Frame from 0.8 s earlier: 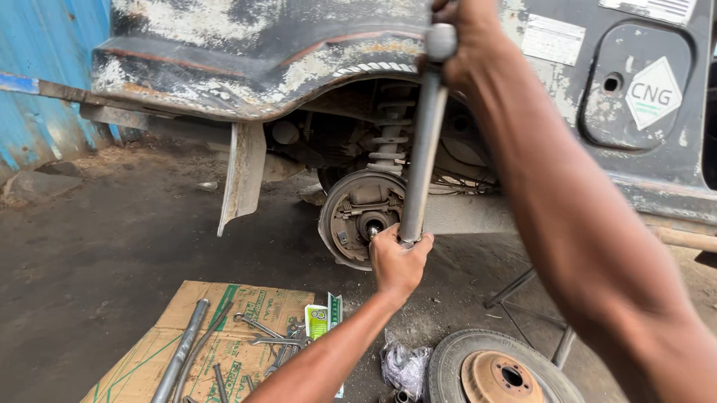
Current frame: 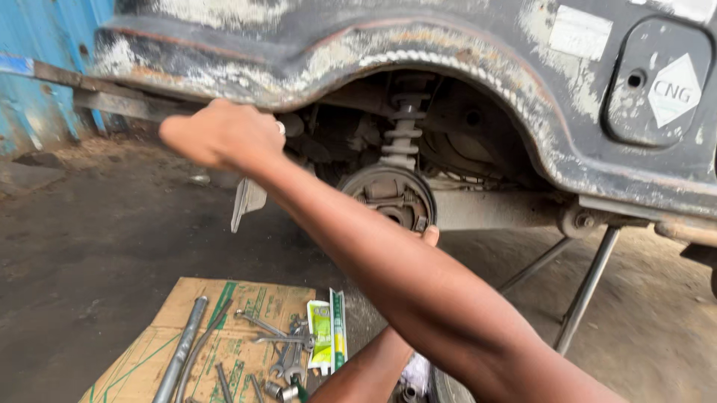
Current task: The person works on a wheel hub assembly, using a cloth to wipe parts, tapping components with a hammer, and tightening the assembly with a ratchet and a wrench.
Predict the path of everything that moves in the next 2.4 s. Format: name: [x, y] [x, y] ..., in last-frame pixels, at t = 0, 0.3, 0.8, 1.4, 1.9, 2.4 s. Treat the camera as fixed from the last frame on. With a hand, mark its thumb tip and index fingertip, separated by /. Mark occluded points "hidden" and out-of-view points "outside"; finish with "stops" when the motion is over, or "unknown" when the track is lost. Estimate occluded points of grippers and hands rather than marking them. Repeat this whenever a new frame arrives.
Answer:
long-handled steel ratchet wrench: [342, 185] [331, 239] [325, 280] [310, 294] [318, 290] [367, 340]
left hand: [443, 227]/[437, 244] [421, 230]/[418, 241] [407, 247]/[392, 239] [417, 299]/[398, 280] [253, 337]/[253, 317] outside/[335, 375]
right hand: [187, 131]/[223, 136] [168, 213]/[196, 198] [152, 330]/[189, 290] [419, 246]/[401, 252] [411, 245]/[411, 242] [415, 247]/[409, 246]

